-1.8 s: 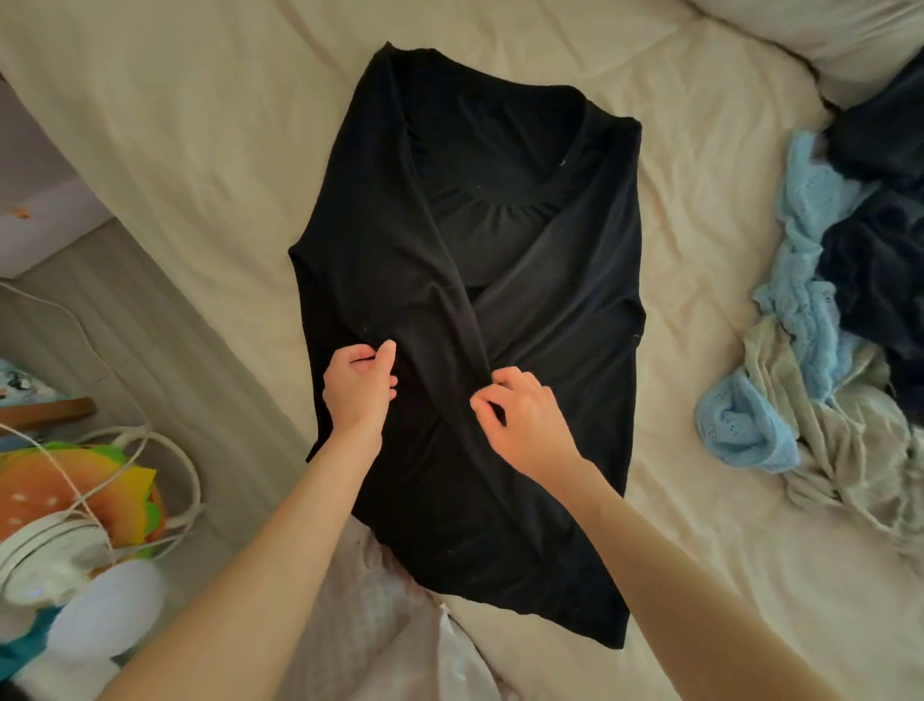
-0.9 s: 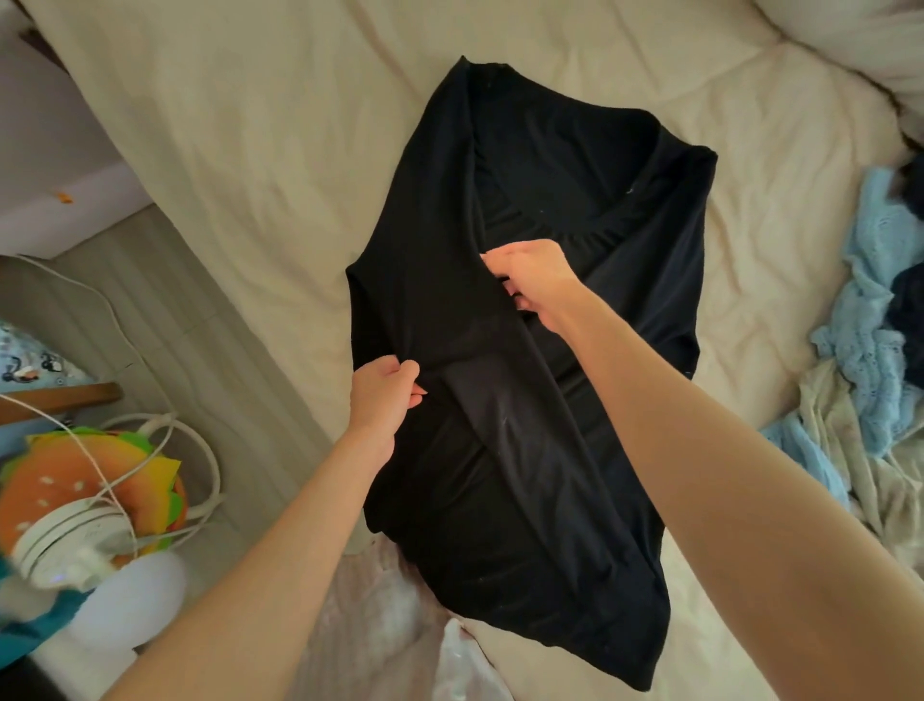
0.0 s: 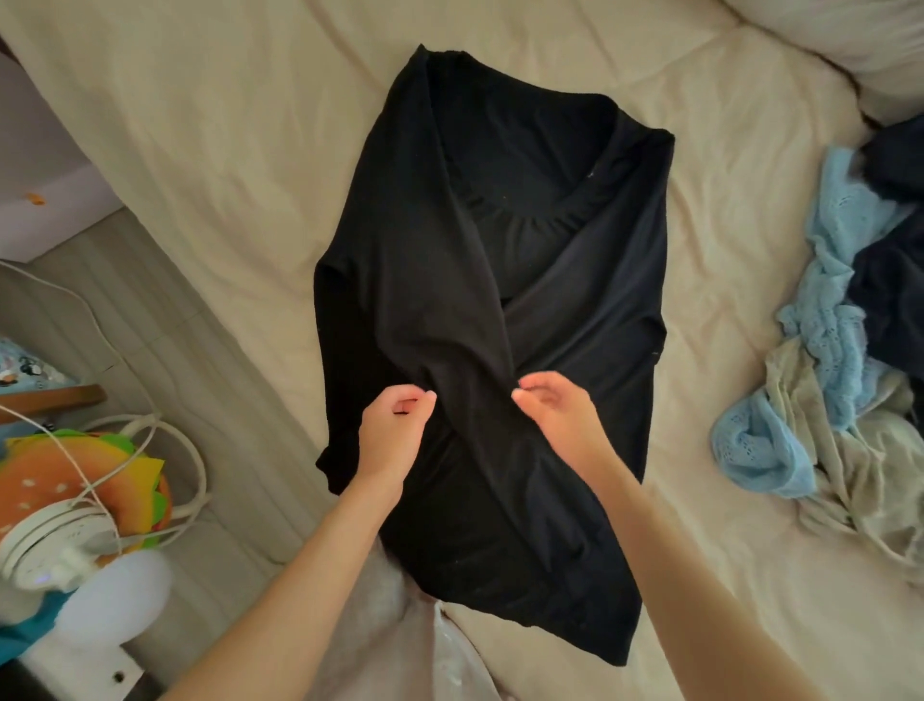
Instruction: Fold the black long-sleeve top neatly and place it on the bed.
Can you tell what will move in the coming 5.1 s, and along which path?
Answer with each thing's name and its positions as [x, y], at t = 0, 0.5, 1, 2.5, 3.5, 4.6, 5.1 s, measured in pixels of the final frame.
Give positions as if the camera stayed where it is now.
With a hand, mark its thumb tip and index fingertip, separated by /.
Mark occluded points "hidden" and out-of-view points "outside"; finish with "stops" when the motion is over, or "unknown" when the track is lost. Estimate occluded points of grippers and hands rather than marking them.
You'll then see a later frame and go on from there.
black long-sleeve top: [491, 354] [500, 368] [496, 378] [486, 387] [496, 403] [520, 240] [514, 224]
left hand: [428, 391]/[428, 391] [497, 492]/[494, 479] [494, 554]/[504, 533] [357, 555]/[355, 542] [311, 609]/[314, 591] [330, 24]/[333, 28] [330, 214]/[318, 200]
right hand: [513, 393]/[518, 385] [561, 510]/[573, 497] [631, 563]/[634, 555] [539, 587]/[556, 548] [600, 592]/[603, 597] [760, 129]/[737, 128] [670, 280]/[667, 285]

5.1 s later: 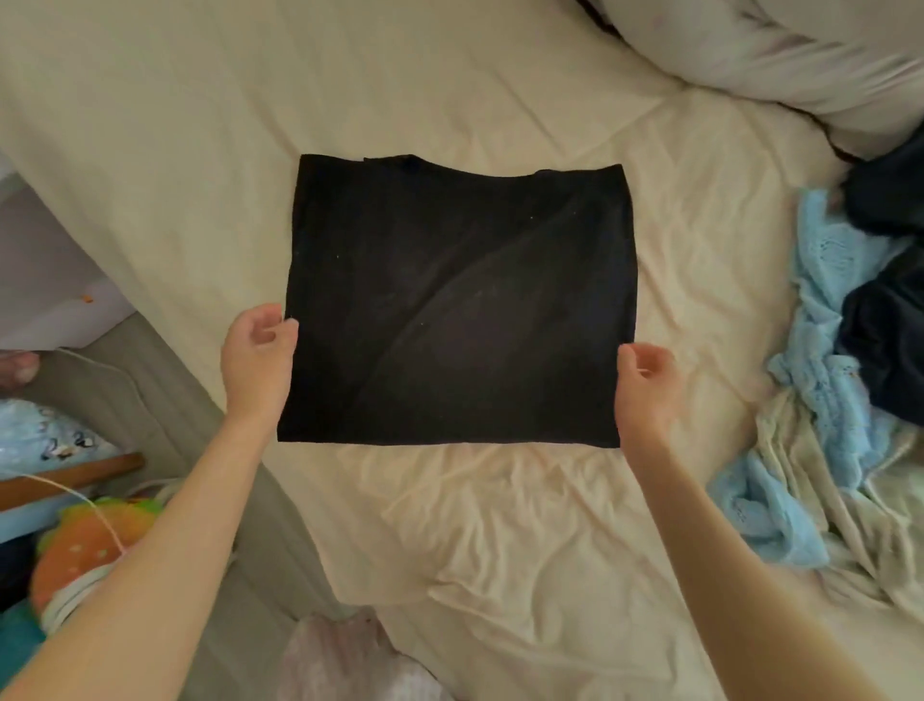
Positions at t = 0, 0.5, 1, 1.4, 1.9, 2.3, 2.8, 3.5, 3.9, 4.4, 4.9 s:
black long-sleeve top: [462, 306] [461, 308] [495, 491] [557, 565] [598, 504] [598, 514] [589, 489] [623, 548] [593, 495] [567, 466] [575, 478]
left hand: [288, 317]/[281, 304] [296, 406]/[301, 404] [304, 592]/[314, 589] [447, 606]/[426, 578] [553, 637]/[560, 579] [515, 667]/[542, 639] [501, 636]/[551, 586] [564, 532]/[557, 502] [563, 473]/[561, 424] [558, 470]/[561, 426] [504, 451]/[492, 449]
right hand: [628, 346]/[629, 348] [625, 420]/[609, 413] [673, 622]/[660, 602] [639, 618]/[611, 596] [665, 563]/[653, 563] [666, 627]/[672, 643] [670, 591]/[664, 587] [730, 546]/[739, 554] [621, 482]/[631, 434] [585, 464]/[599, 422] [666, 447]/[664, 455]

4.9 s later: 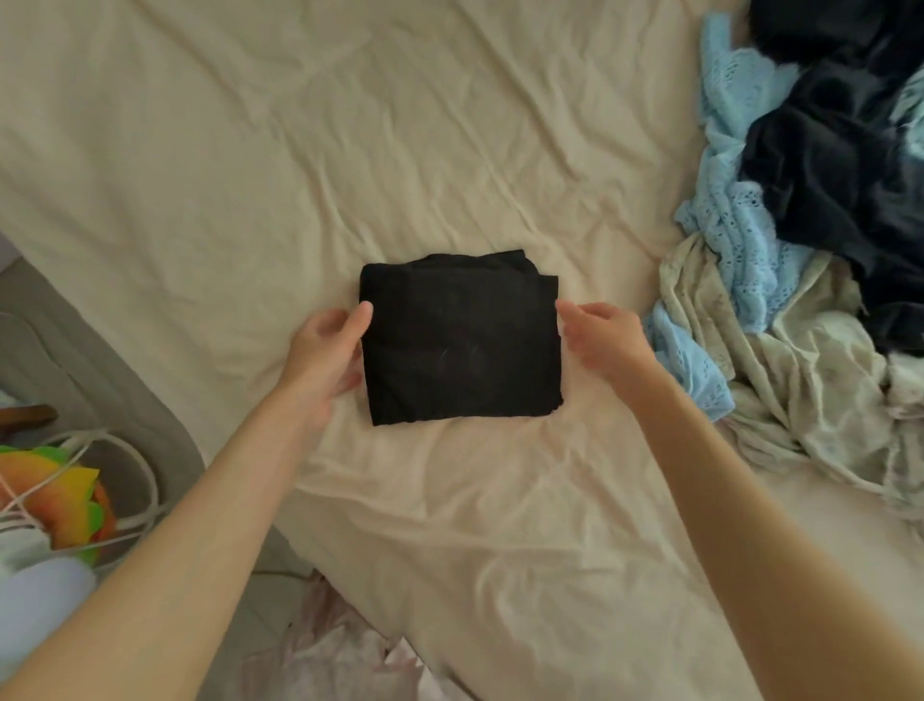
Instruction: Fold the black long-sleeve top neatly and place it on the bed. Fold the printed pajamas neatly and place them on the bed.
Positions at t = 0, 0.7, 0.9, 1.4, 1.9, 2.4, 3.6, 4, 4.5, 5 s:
black long-sleeve top: [462, 340] [459, 364] [448, 423] [488, 690] outside outside outside outside stops
left hand: [370, 304]/[366, 313] [378, 337]/[374, 329] [360, 389]/[361, 375] [434, 655]/[431, 605] outside outside outside outside outside outside
right hand: [559, 299]/[565, 317] [532, 348]/[534, 331] [532, 424]/[528, 401] outside outside outside outside outside outside outside

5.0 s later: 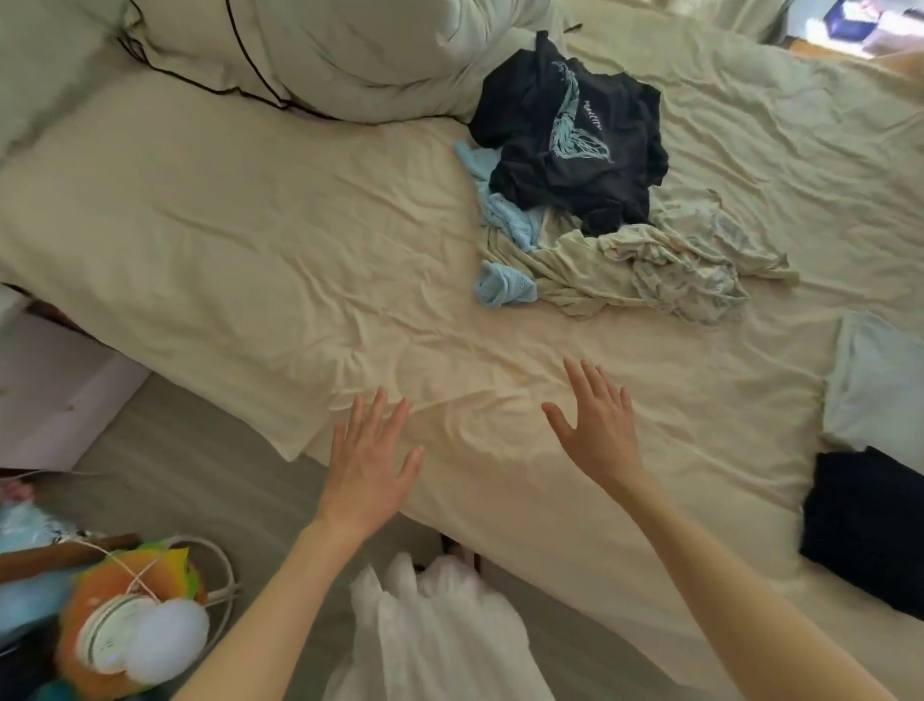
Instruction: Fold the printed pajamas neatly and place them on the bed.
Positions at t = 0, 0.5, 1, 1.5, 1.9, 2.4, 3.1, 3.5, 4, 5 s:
cream printed pajama shirt: [700, 256] [700, 256] [693, 245] [644, 216] [459, 181] outside outside outside outside outside
left hand: [419, 440]/[403, 387] [495, 324]/[493, 289] [510, 303]/[508, 272] [592, 244]/[588, 206] outside/[397, 4] outside unknown
right hand: [547, 402]/[569, 357] [589, 297]/[595, 281] [623, 239]/[618, 242] [607, 192]/[603, 167] outside outside unknown

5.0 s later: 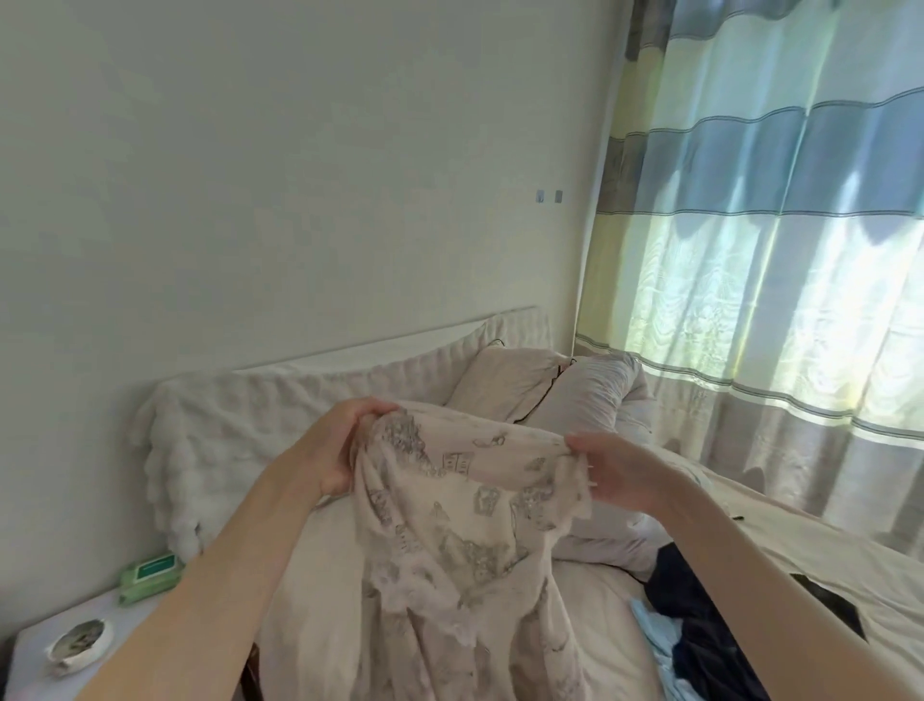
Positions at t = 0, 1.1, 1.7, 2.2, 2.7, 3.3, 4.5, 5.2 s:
cream printed pajama shirt: [465, 556] [442, 574] [454, 622] [486, 628] [485, 678] outside outside outside
left hand: [404, 417]/[419, 433] [397, 448]/[403, 433] [415, 543]/[418, 503] [395, 503]/[390, 524] [413, 539]/[425, 520] [369, 535]/[381, 528] [396, 547]/[392, 578] outside
right hand: [558, 442]/[551, 450] [568, 480]/[542, 489] [516, 499]/[543, 513] [561, 480]/[545, 483] [590, 588]/[585, 589] [543, 611]/[539, 545] [599, 532]/[614, 550] outside

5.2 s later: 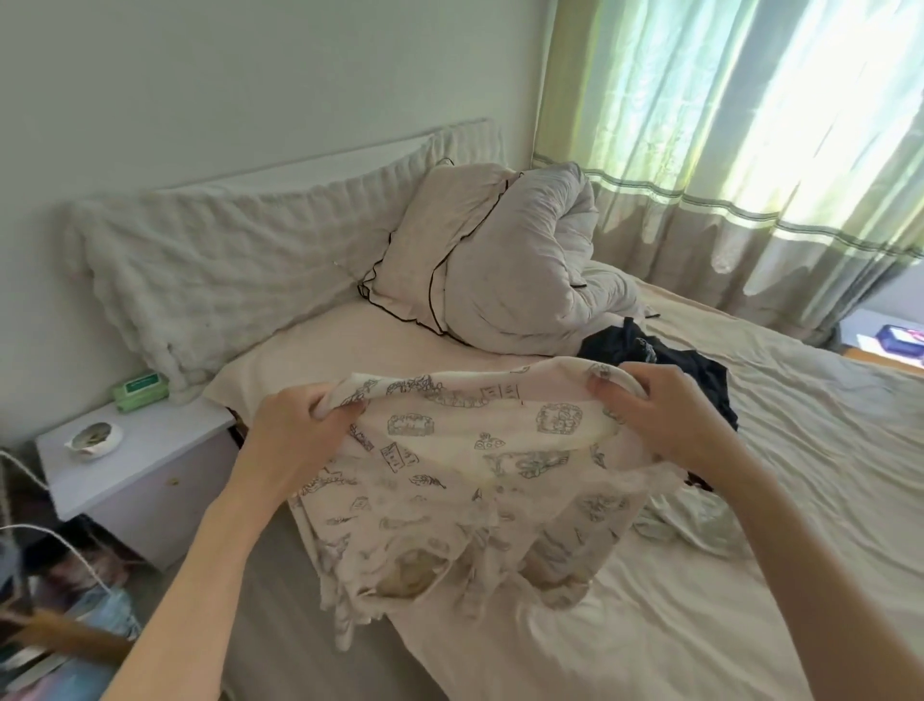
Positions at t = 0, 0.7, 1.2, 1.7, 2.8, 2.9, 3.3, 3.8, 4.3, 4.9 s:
cream printed pajama shirt: [484, 491] [473, 468] [453, 449] [447, 463] [448, 463] [444, 458] [445, 464] [443, 463] [442, 464] [453, 475]
left hand: [354, 395]/[323, 432] [415, 365]/[408, 386] [411, 364]/[401, 380] [388, 419]/[387, 424] [373, 407]/[367, 415] [363, 423]/[354, 426] [313, 438]/[312, 444] [328, 478]/[339, 488] [298, 492]/[300, 490] [289, 509]/[276, 511]
right hand: [587, 372]/[627, 412] [526, 344]/[534, 349] [482, 363]/[488, 366] [427, 444]/[433, 429] [422, 399]/[429, 393] [419, 413]/[425, 399] [377, 480]/[376, 456] [378, 482]/[381, 454] [382, 488]/[378, 469] [386, 488]/[384, 468]

